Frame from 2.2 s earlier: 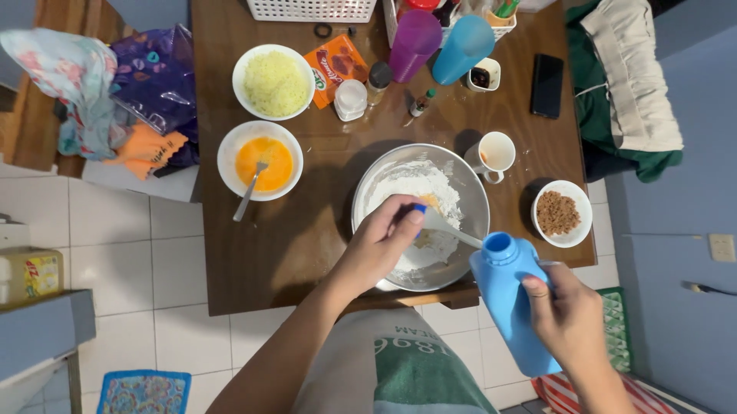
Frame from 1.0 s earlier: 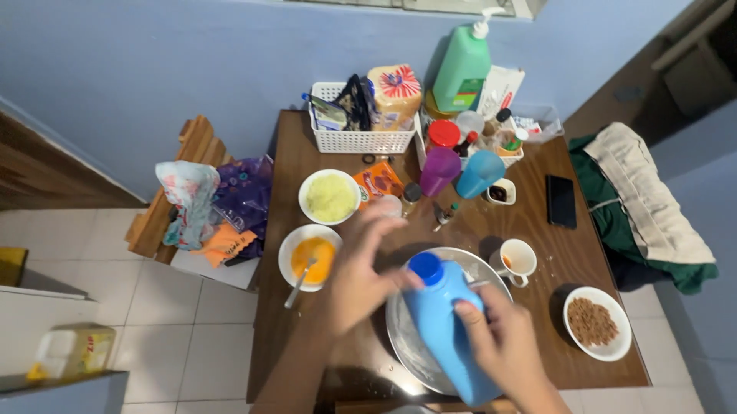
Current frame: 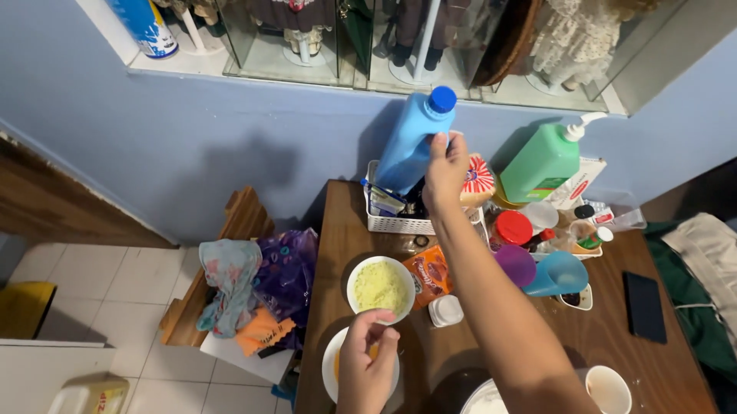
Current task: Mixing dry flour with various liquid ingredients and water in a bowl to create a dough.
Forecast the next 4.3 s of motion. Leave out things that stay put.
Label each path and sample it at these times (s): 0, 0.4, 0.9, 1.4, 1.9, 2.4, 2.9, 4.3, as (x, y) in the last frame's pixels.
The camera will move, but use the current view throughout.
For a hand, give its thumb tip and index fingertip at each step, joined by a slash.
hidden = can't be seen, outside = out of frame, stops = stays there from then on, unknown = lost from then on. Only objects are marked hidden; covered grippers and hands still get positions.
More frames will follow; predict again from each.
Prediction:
light blue plastic bottle: (410, 146) (386, 166) (386, 174) stops
dark blue bottle cap: (442, 99) (390, 133) hidden hidden hidden hidden hidden hidden
steel mixing bowl with flour: (495, 405) (495, 405) outside outside (489, 412) (493, 413) stops
left hand: (394, 332)/(391, 316) (402, 344)/(402, 331) outside/(424, 411) outside outside outside outside outside
right hand: (440, 134)/(433, 137) (406, 171)/(406, 166) outside outside outside outside outside outside

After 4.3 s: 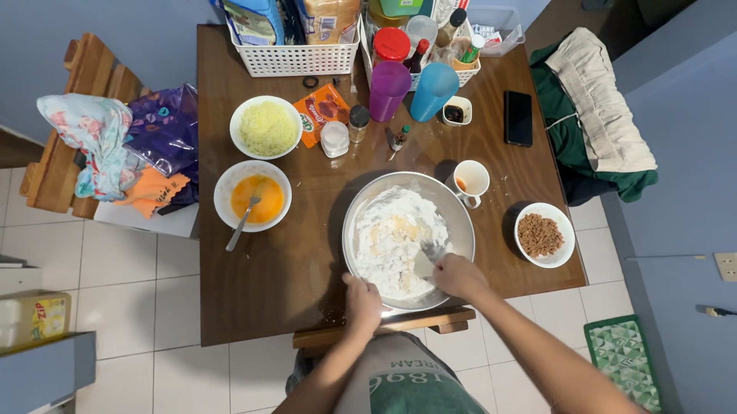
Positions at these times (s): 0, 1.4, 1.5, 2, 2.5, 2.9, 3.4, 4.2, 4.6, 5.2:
white plastic rice paddle: (425, 266) (408, 247) (408, 236) (442, 250) (404, 250) (441, 251) (398, 256) (394, 228) (411, 208) (413, 206)
steel mixing bowl with flour: (409, 241) (400, 232) (399, 229) (407, 237) (404, 232) (407, 236) (398, 228) (403, 234) (402, 236) (402, 240)
left hand: (367, 279)/(359, 276) (353, 261)/(336, 244) (351, 263)/(338, 247) (372, 281)/(369, 267) (362, 255)/(351, 255) (370, 280)/(362, 263) (363, 266)/(343, 256) (351, 260)/(335, 236) (351, 256)/(338, 230) (347, 253)/(335, 231)
right hand: (441, 270)/(440, 271) (435, 263)/(419, 246) (434, 250)/(428, 244) (457, 258)/(461, 256) (443, 278)/(421, 244) (462, 261)/(462, 261) (430, 278)/(421, 254) (420, 245)/(403, 230) (423, 206)/(415, 198) (434, 209)/(429, 203)

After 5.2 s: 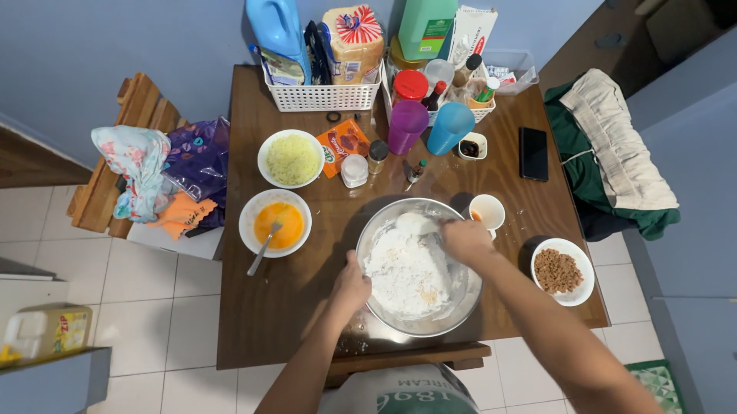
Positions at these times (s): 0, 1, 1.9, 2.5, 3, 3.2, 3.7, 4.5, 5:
white plastic rice paddle: (431, 233) (397, 278) (423, 276) (417, 253) (438, 240) (453, 272) (412, 264) (411, 271) (404, 270)
left hand: (363, 277)/(353, 253) (366, 282)/(352, 258) (377, 314)/(364, 303) (365, 289)/(353, 261) (362, 283)/(357, 272) (366, 294)/(356, 271) (373, 296)/(372, 280) (367, 288)/(353, 267) (366, 291)/(353, 273)
right hand: (451, 237)/(447, 231) (438, 282)/(419, 269) (436, 279)/(444, 287) (433, 260)/(434, 263) (467, 250)/(461, 241) (474, 282)/(474, 280) (432, 274)/(429, 259) (424, 275)/(438, 283) (422, 273)/(437, 279)

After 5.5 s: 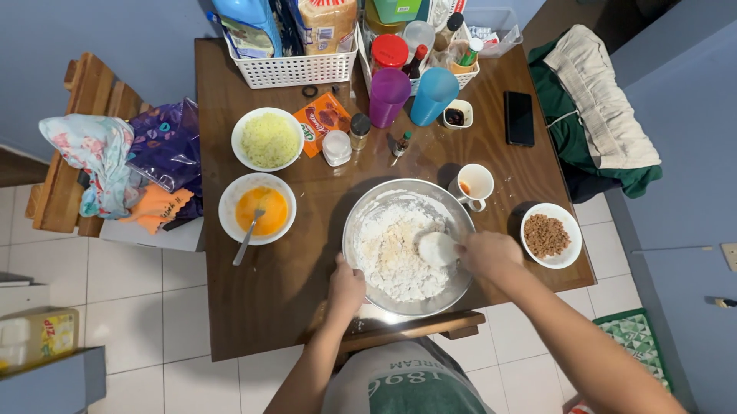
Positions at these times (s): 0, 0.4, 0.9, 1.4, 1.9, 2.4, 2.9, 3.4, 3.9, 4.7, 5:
white plastic rice paddle: (440, 248) (447, 236) (419, 242) (410, 219) (425, 266) (399, 242) (395, 262) (397, 255) (421, 242) (414, 251) (403, 263)
left hand: (356, 269)/(341, 252) (379, 293)/(364, 279) (384, 290)/(379, 291) (358, 257)/(345, 238) (354, 253)/(345, 238) (356, 263)/(346, 249) (368, 271)/(356, 252) (368, 287)/(359, 274) (357, 270)/(350, 247) (361, 284)/(355, 258) (364, 285)/(359, 265)
right hand: (456, 248)/(470, 253) (474, 243)/(471, 246) (444, 248)/(443, 248) (422, 221)/(427, 224) (461, 285)/(445, 262) (426, 261)/(426, 257) (422, 277)/(422, 277) (427, 268)/(425, 269) (443, 257)/(447, 259) (436, 267)/(438, 271) (418, 274)/(426, 282)

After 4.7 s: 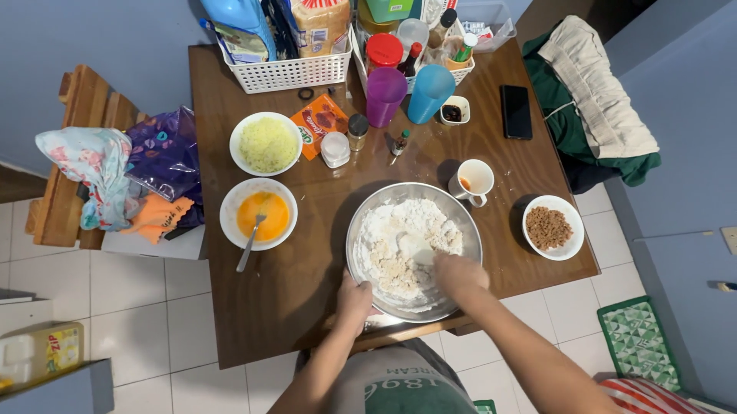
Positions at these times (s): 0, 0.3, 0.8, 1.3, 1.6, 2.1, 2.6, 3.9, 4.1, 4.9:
white plastic rice paddle: (418, 250) (408, 262) (429, 247) (430, 241) (407, 258) (402, 237) (401, 251) (461, 226) (449, 220) (420, 238)
right hand: (441, 265)/(443, 268) (424, 273)/(432, 280) (453, 266)/(455, 269) (451, 248)/(457, 258) (424, 262)/(434, 271) (418, 245)/(425, 255) (415, 259)/(421, 260) (478, 238)/(480, 242) (468, 229)/(467, 228) (447, 267)/(428, 241)

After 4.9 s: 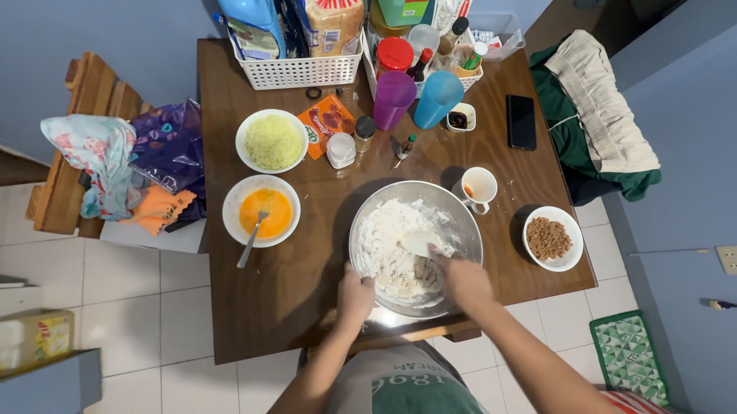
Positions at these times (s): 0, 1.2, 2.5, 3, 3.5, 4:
white plastic rice paddle: (423, 245) (417, 270) (409, 253) (401, 245) (406, 260) (385, 258)
left hand: (364, 278)/(356, 259) (364, 266)/(350, 255) (357, 261)/(344, 248) stops
right hand: (449, 275)/(430, 248) (447, 294)/(428, 280) (456, 274)/(419, 250) (440, 269)/(403, 244) (438, 276)/(406, 257) (419, 276)/(388, 257)

